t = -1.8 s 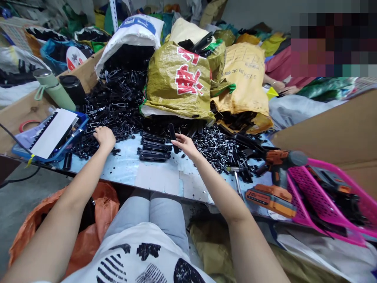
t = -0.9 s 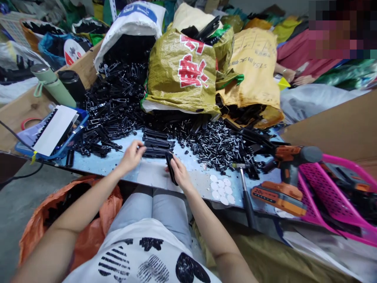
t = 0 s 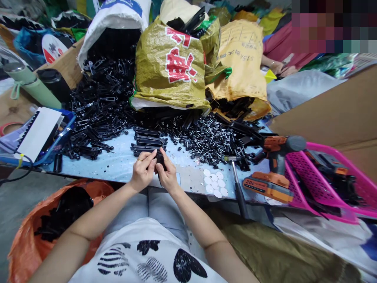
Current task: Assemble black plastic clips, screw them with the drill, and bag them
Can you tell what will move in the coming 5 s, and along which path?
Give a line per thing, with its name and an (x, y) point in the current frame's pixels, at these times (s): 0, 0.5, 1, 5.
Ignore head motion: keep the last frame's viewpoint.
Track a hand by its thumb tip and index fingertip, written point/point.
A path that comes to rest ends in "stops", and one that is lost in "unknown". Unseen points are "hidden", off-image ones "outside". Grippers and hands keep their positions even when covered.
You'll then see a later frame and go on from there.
black plastic clip body: (160, 160) (162, 157) (161, 172) (157, 170)
left hand: (154, 160)/(157, 150) (155, 155)/(160, 147) (155, 170)/(165, 168) (149, 178)/(157, 166)
right hand: (157, 164)/(159, 148) (157, 162)/(163, 146) (244, 122)/(248, 120) (215, 104)/(216, 96)

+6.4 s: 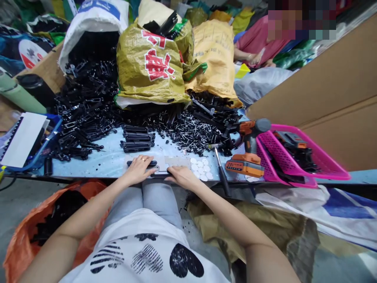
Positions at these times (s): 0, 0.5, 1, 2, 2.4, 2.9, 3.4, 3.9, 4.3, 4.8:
black plastic clip body: (142, 164) (140, 165) (158, 167) (147, 167) (147, 166) (150, 166) (149, 169) (148, 171) (153, 236) (135, 156)
black plastic clip lever: (164, 176) (159, 169) (169, 167) (143, 176) (140, 175) (160, 170) (163, 174) (160, 174) (177, 238) (137, 158)
left hand: (156, 171)/(155, 159) (157, 173)/(152, 162) (167, 155)/(166, 149) (129, 165)/(134, 168) (130, 163)/(134, 167) (147, 173)/(148, 162) (151, 160)/(145, 164) (149, 162)/(142, 166) (139, 224)/(151, 213) (141, 163)/(143, 155)
right hand: (164, 179)/(169, 174) (165, 170)/(167, 167) (172, 159)/(174, 158) (164, 165)/(159, 162) (164, 167)/(158, 162) (164, 172)/(160, 162) (165, 174)/(172, 172) (156, 178)/(163, 168) (165, 235)/(163, 214) (174, 117)/(179, 115)

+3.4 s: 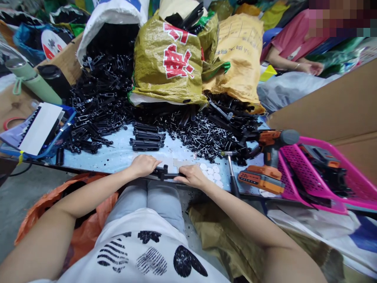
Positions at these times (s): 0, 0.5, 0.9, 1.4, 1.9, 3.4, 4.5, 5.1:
black plastic clip body: (157, 171) (156, 172) (159, 243) (144, 155) (140, 155) stops
black plastic clip lever: (170, 177) (168, 177) (183, 251) (145, 158) (142, 157) hidden hidden hidden
black plastic clip body: hidden hidden hidden hidden (201, 119) (163, 171) (158, 172) (149, 169)
left hand: (159, 161)/(153, 164) (158, 164)/(150, 167) (147, 234)/(158, 220) (149, 164)/(151, 155) (121, 125)/(121, 120) (153, 167)/(156, 157) (156, 177)/(167, 174) (154, 171)/(158, 167)
right hand: (173, 178)/(181, 176) (164, 182)/(172, 171) (171, 247)/(170, 222) (189, 119)/(194, 117) (199, 118)/(201, 113) (163, 161)/(160, 151) (212, 120)/(218, 113) (199, 153)/(196, 153)

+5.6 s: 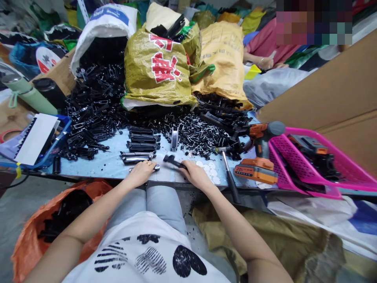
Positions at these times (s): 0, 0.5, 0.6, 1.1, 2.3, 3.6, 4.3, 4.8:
black plastic clip lever: (176, 163) (166, 177) (166, 178) (164, 178) (161, 176) (143, 176) stops
left hand: (153, 169)/(155, 166) (154, 172)/(158, 167) (158, 175)/(158, 168) (162, 183)/(158, 168) (160, 181)/(155, 171) (143, 153)/(144, 152) (135, 163)/(137, 164) (138, 169)/(135, 164)
right hand: (179, 170)/(181, 166) (169, 181)/(173, 176) (168, 181)/(173, 176) (167, 181)/(172, 178) (166, 178)/(170, 173) (162, 167)/(166, 169) (165, 175)/(162, 167) (161, 177)/(157, 167)

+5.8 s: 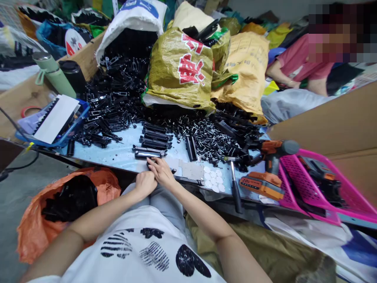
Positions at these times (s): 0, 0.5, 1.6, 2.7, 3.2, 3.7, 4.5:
black plastic clip body: (157, 169) (164, 176) (154, 222) (142, 164) stops
black plastic clip lever: (161, 176) (177, 181) (180, 233) (147, 169) hidden hidden hidden
orange and grey cordless drill: (270, 167) (270, 167) (270, 167) (275, 171) (287, 176) (176, 110) (162, 111)
left hand: (152, 175)/(149, 177) (167, 171)/(160, 170) (153, 210)/(152, 206) (163, 141)/(152, 132) (165, 139)/(157, 129) unknown
right hand: (152, 168)/(148, 159) (178, 184)/(186, 183) (191, 240)/(188, 216) (266, 151)/(267, 161) (268, 155)/(273, 158) (163, 115)/(163, 112) (150, 122)/(153, 120)

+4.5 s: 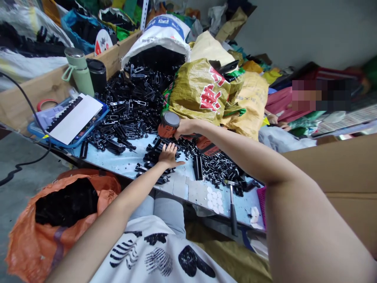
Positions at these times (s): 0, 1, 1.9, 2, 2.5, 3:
orange and grey cordless drill: (188, 134) (177, 156) (202, 161) (211, 155) (219, 144) (218, 152)
left hand: (185, 162)/(176, 147) (176, 183)/(167, 162) (165, 187)/(165, 165) (163, 184)/(162, 163) (163, 180)/(162, 162) (163, 180)/(161, 162)
right hand: (175, 140)/(176, 139) (167, 162)/(169, 159) (180, 164)/(181, 158) (188, 157)/(188, 151) (198, 145)/(202, 144) (200, 153)/(201, 151)

